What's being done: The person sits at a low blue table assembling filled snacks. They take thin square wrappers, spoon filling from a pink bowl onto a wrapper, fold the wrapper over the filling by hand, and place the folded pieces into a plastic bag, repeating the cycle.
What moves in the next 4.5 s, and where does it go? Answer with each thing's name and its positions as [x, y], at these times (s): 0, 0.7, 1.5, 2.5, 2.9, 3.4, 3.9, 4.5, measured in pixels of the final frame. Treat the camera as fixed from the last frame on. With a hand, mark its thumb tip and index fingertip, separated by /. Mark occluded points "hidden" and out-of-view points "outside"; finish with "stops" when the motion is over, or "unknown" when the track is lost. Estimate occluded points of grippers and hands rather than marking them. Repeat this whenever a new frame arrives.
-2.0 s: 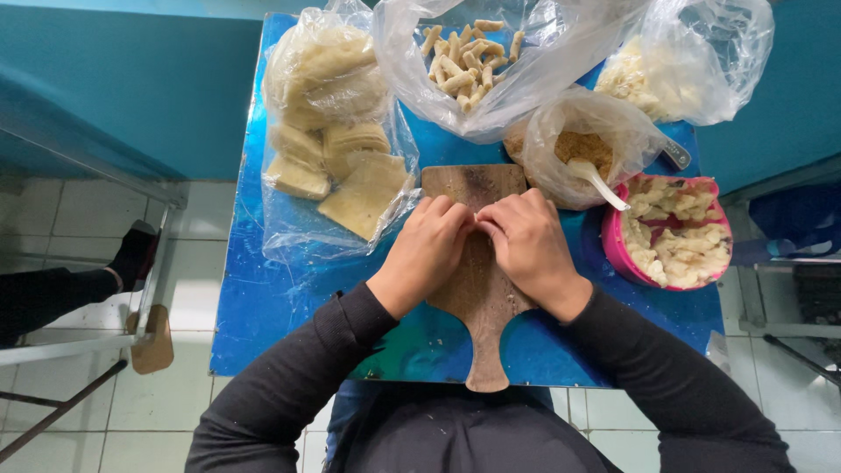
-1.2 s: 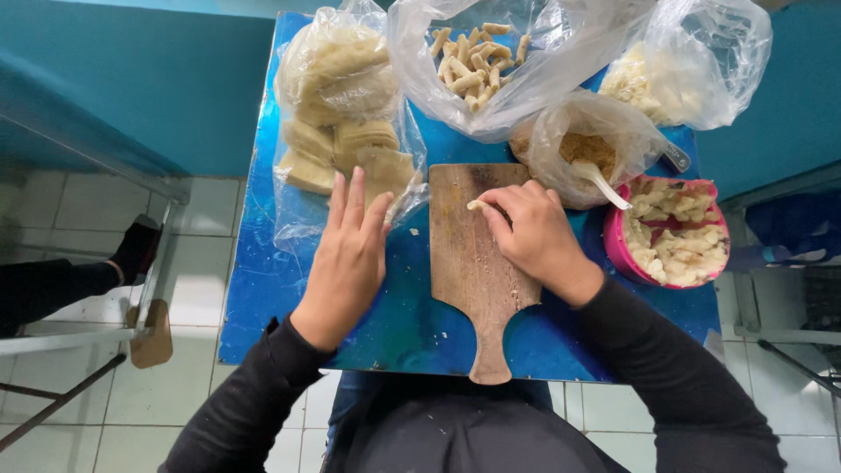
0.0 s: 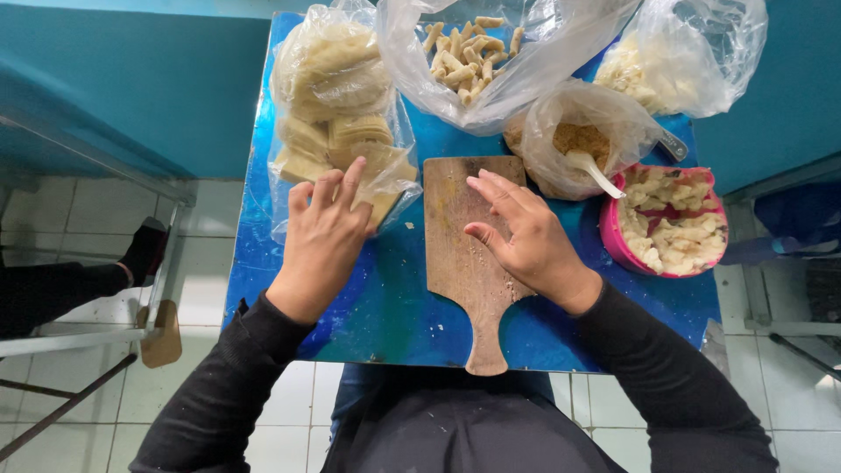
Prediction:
stack of thin yellow wrappers: [382, 187] [378, 197] [357, 168] [468, 215] [477, 223] [484, 196] [474, 204] [475, 203]
left hand: [366, 230]/[358, 218] [351, 189]/[346, 183] [301, 144]/[299, 141] [461, 193]/[475, 175] [439, 184]/[471, 173] [467, 213]/[488, 195] [460, 238]/[488, 214] [474, 244]/[494, 215]
right hand: [467, 233]/[471, 180] [465, 240]/[467, 190] [464, 239]/[464, 201] [479, 236]/[481, 221] [475, 253]/[481, 229] [502, 211]/[515, 179] [476, 244]/[481, 226] [483, 232]/[482, 224]

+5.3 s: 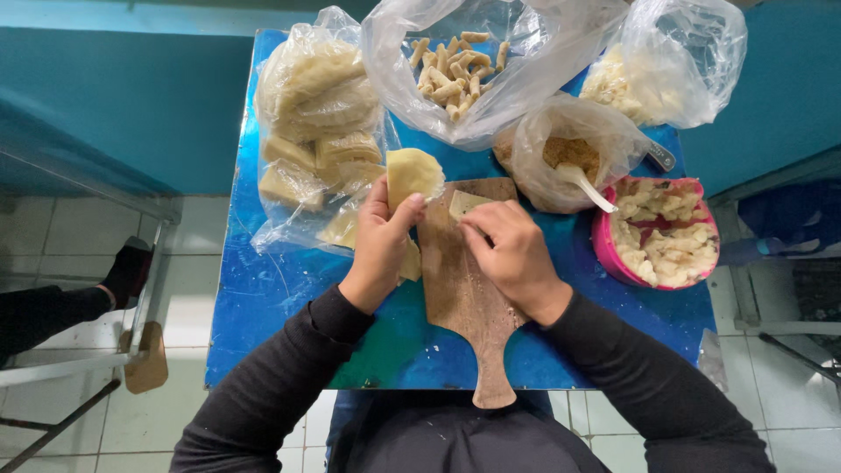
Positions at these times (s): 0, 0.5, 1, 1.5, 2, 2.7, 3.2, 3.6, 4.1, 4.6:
stack of thin yellow wrappers: [413, 176] [462, 208] [463, 209] [467, 210] [440, 210] [427, 194] [428, 193] [428, 194] [427, 193] [446, 201]
left hand: [422, 193]/[419, 168] [447, 235]/[465, 202] [458, 232]/[463, 206] [466, 240]/[463, 212] [423, 214]/[430, 198] [421, 206]/[425, 188] [422, 206]/[426, 190] [423, 208]/[427, 190] [423, 211]/[425, 192] [441, 221]/[442, 198]
right hand: [465, 228]/[466, 220] [471, 234]/[477, 212] [480, 235]/[480, 222] [482, 241]/[482, 232] [549, 188]/[546, 176] [478, 247]/[477, 237] [471, 257]/[474, 238] [514, 222]/[493, 195] [498, 229]/[495, 213] [502, 226]/[509, 223]

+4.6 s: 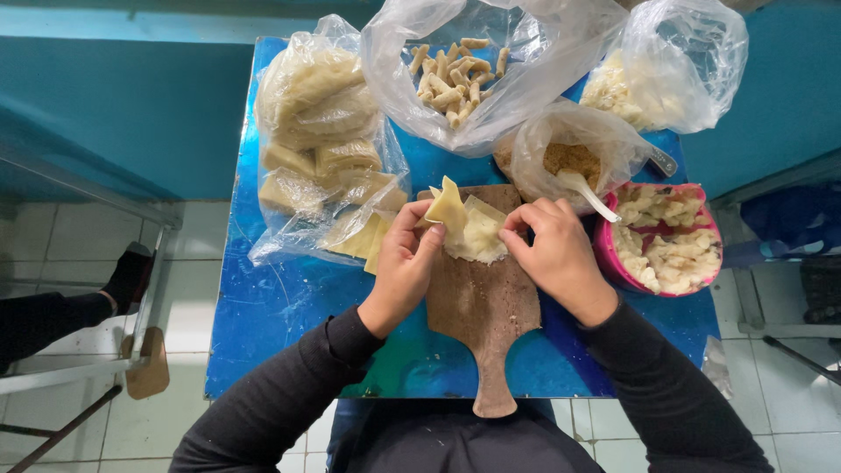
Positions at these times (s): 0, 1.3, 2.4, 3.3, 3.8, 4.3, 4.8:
stack of thin yellow wrappers: [447, 208] [446, 208] [456, 221] [461, 235] [440, 227] [436, 220] [485, 266]
left hand: [442, 228]/[443, 205] [444, 226]/[442, 204] [438, 220]/[441, 219] [443, 224]/[455, 219] [425, 222]/[432, 225] [448, 224]/[427, 218] [468, 251]/[457, 197]
right hand: [504, 233]/[510, 230] [504, 235]/[490, 226] [562, 200]/[564, 195] [473, 267]/[489, 240] [570, 214]/[569, 214] [487, 280]/[488, 267] [485, 279]/[504, 246]

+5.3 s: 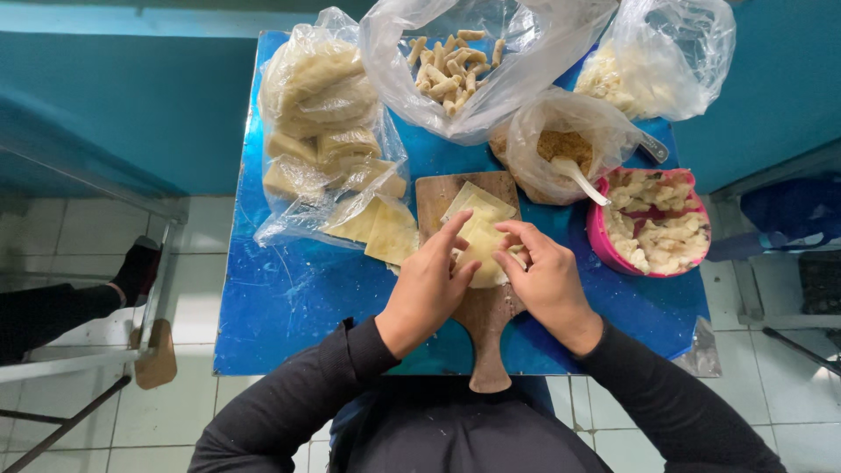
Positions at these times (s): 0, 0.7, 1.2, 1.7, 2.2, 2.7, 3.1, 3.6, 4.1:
thin yellow wrapper piece: [393, 235] [398, 245] [457, 306] [474, 334] [489, 293] [491, 277] [498, 278] stops
left hand: [477, 267]/[466, 208] [385, 241]/[375, 238] [447, 272]/[442, 262] [387, 233]/[394, 223] [484, 294]/[465, 284] [474, 261]/[467, 239] [471, 271]/[468, 249] [514, 373]/[525, 313] [508, 382]/[493, 347]
right hand: [497, 256]/[500, 225] [495, 261]/[501, 230] [464, 277]/[457, 259] [491, 319]/[495, 314] [499, 292]/[497, 271] [501, 268]/[502, 243] [562, 238]/[575, 208] [688, 275]/[650, 263] [693, 294]/[641, 269]

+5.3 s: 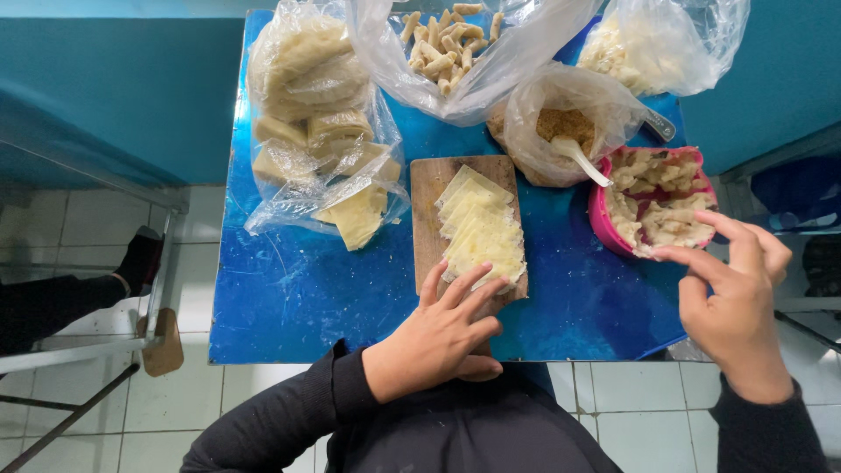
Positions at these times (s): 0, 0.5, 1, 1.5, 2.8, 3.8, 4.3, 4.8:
left hand: [498, 374]/[486, 335] [480, 288]/[479, 233] [469, 257]/[456, 202] [465, 260]/[451, 205] stops
right hand: [697, 276]/[664, 256] [608, 301]/[645, 256] [551, 286]/[514, 259] [540, 276]/[517, 262] [566, 259]/[524, 239] [519, 218]/[466, 195] [515, 204]/[474, 181] [511, 197]/[473, 175]

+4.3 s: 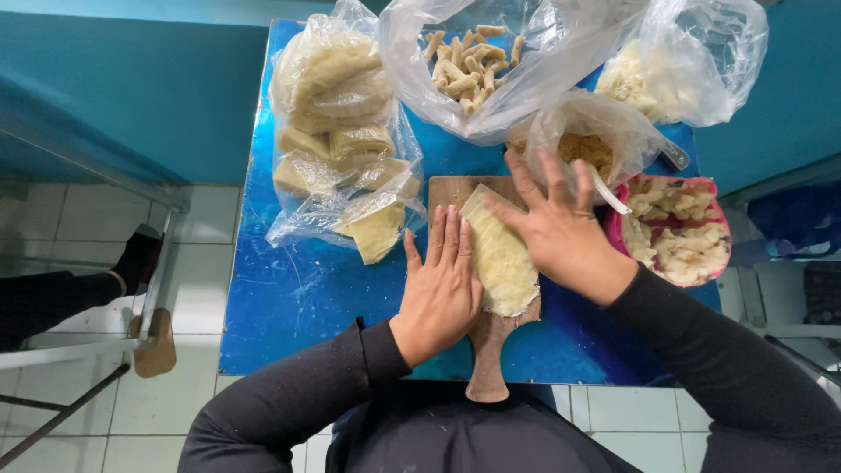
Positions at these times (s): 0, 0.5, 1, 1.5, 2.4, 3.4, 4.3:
right hand: [528, 224]/[488, 200] [525, 218]/[488, 194] [527, 230]/[483, 212] [524, 201]/[493, 180] [521, 203]/[483, 185] [561, 254]/[505, 231] [522, 199]/[486, 179]

